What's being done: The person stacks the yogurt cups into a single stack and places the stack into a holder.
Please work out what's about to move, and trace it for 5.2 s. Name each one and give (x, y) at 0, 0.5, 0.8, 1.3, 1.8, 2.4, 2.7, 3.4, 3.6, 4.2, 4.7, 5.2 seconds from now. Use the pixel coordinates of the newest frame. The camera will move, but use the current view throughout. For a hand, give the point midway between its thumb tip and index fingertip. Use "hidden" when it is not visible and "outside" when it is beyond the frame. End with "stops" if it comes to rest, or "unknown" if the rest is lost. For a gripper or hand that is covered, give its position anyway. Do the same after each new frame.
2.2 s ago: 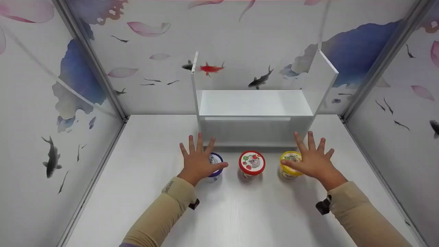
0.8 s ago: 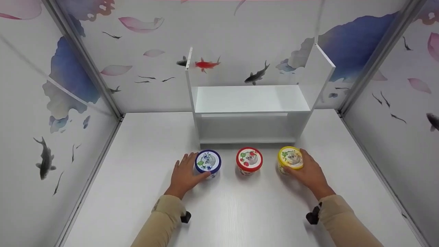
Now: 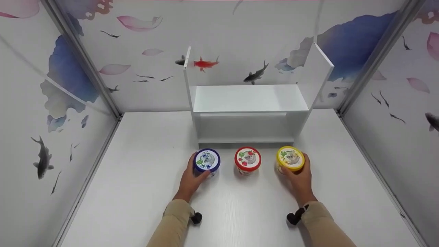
yellow-lidded yogurt cup: (289, 161) (288, 159) (285, 154) (278, 146) (265, 141) (247, 141) (239, 141) (225, 144) (220, 146) (211, 149) (208, 151) (207, 151)
right hand: (293, 159) (292, 158) (290, 153) (282, 144) (269, 140) (252, 140) (244, 140) (229, 142) (225, 144) (217, 149) stops

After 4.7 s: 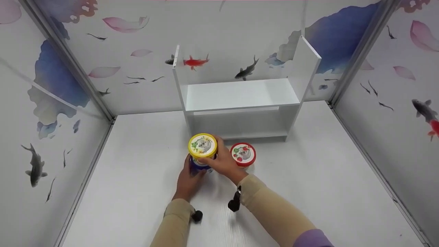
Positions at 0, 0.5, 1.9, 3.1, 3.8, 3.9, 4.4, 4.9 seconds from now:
red-lidded yogurt cup: (243, 156) (243, 156) (243, 156) (243, 154) (240, 141) (241, 140) (240, 130) (229, 126)
left hand: (202, 161) (202, 161) (197, 159) stops
right hand: (208, 147) (208, 147) (242, 145) (246, 153) (244, 139) (243, 138) (240, 128) (230, 123)

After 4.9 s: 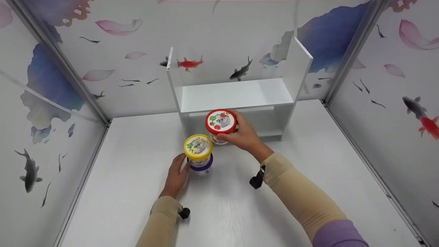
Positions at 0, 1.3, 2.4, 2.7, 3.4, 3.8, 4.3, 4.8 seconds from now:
blue-lidded yogurt cup: (201, 164) (201, 164) (201, 164) (202, 164) (201, 164) (202, 165) (204, 160) (206, 147)
yellow-lidded yogurt cup: (198, 150) (198, 150) (199, 153) (200, 152) (200, 153) (201, 153) (203, 147) (206, 134)
red-lidded yogurt cup: (221, 126) (196, 134) (197, 134) (198, 134) (198, 135) (199, 135) (202, 128) (207, 112)
left hand: (193, 157) (193, 156) (200, 160) (202, 158) (204, 159) (205, 159) (207, 154) (210, 141)
right hand: (225, 124) (201, 131) (246, 115) (268, 112) (299, 105) (299, 95) stops

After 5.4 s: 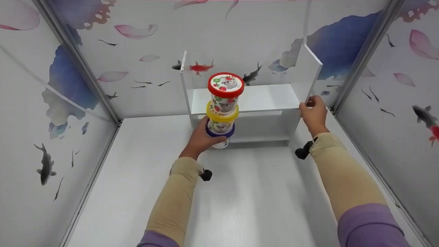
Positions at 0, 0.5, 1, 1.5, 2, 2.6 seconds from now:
blue-lidded yogurt cup: (220, 135) (228, 123) (236, 111) (241, 104) (241, 101) (244, 94)
yellow-lidded yogurt cup: (222, 118) (231, 106) (239, 90) (244, 83) (244, 81) (246, 73)
red-lidded yogurt cup: (225, 93) (236, 77) (245, 59) (251, 51) (247, 51) (249, 44)
left hand: (225, 127) (234, 115) (241, 101) (247, 95) (246, 93) (240, 87)

